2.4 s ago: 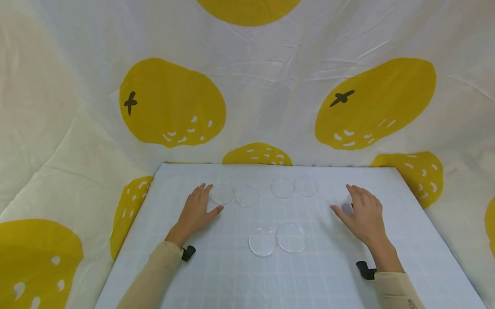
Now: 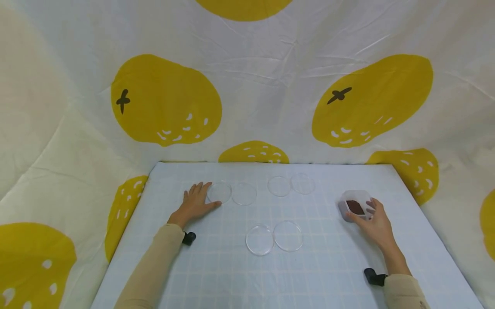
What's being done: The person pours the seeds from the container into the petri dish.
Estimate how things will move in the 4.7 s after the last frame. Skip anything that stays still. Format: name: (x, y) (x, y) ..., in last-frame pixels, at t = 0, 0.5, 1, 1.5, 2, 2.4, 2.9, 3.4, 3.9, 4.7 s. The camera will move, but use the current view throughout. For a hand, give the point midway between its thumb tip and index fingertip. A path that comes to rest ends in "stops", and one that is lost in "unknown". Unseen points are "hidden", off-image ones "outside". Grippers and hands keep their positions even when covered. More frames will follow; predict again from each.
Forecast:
translucent plastic seed container: (355, 205) (344, 199) (333, 192) (316, 185) (301, 180) (284, 179) (270, 177) (259, 176) (250, 177) (242, 179)

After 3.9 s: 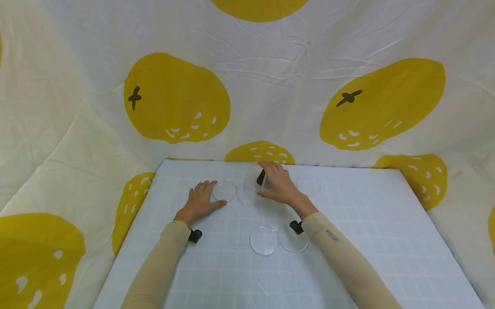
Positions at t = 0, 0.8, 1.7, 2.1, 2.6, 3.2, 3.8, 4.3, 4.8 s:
translucent plastic seed container: (258, 177) (249, 178) (242, 181) (239, 181) stops
right hand: (257, 178) (244, 180) (237, 181) (235, 182) stops

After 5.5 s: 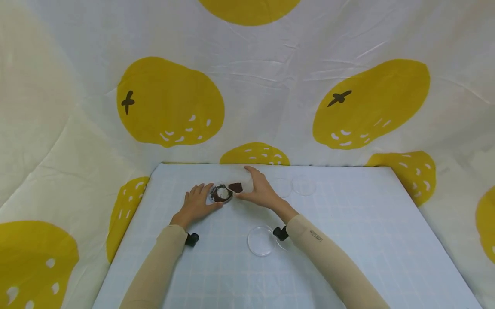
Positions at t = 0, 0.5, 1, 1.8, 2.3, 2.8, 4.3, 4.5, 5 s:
translucent plastic seed container: (239, 181) (271, 186) (306, 192) (333, 199) (342, 200) (347, 201) stops
right hand: (240, 182) (270, 185) (310, 194) (338, 202) (348, 203) (353, 204) (356, 199) (350, 195) (321, 189)

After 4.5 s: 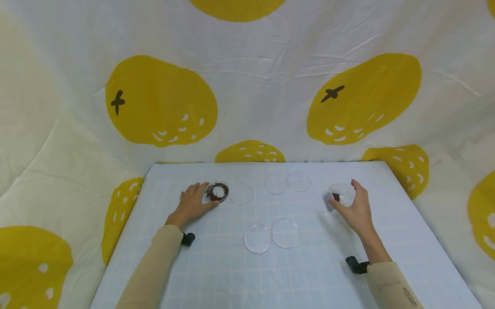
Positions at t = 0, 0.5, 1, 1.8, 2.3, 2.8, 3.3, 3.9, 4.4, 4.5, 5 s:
right hand: (344, 191) (316, 186) (281, 182) (248, 181) (241, 189) (240, 192) (242, 194) (242, 193) (239, 191) (238, 190) (233, 187)

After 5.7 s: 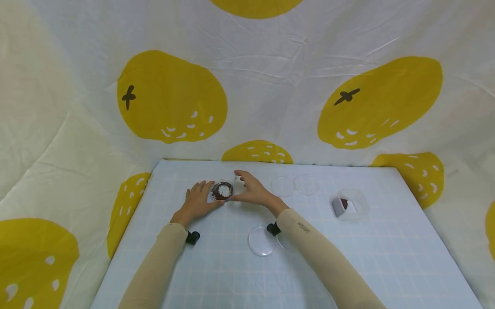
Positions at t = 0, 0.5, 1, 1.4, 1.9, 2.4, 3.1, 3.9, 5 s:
clear petri dish lid: (233, 186) (226, 186) (224, 186) (221, 187) (219, 188) (219, 190) (219, 191) (219, 190) (223, 191)
right hand: (230, 185) (224, 185) (222, 186) (218, 186) (216, 187) (215, 188) (214, 189) (216, 189) (250, 189)

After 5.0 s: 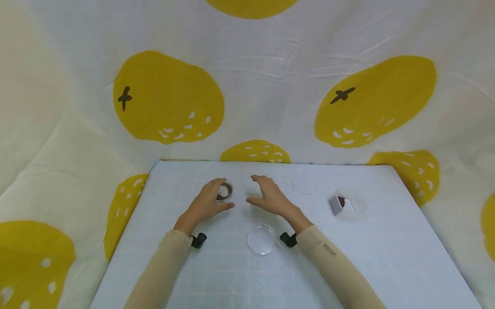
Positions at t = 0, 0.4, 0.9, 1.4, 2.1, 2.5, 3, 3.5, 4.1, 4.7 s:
translucent plastic seed container: (347, 203) (347, 203) (347, 203) (347, 203) (347, 203) (348, 201) (348, 201) (342, 196) (327, 185) (315, 180)
left hand: (228, 193) (246, 196) (265, 196) (273, 188) (276, 184) stops
right hand: (248, 189) (271, 195) (301, 196) (335, 195) (356, 203) (354, 204) (354, 204) (349, 199) (333, 187) (321, 181)

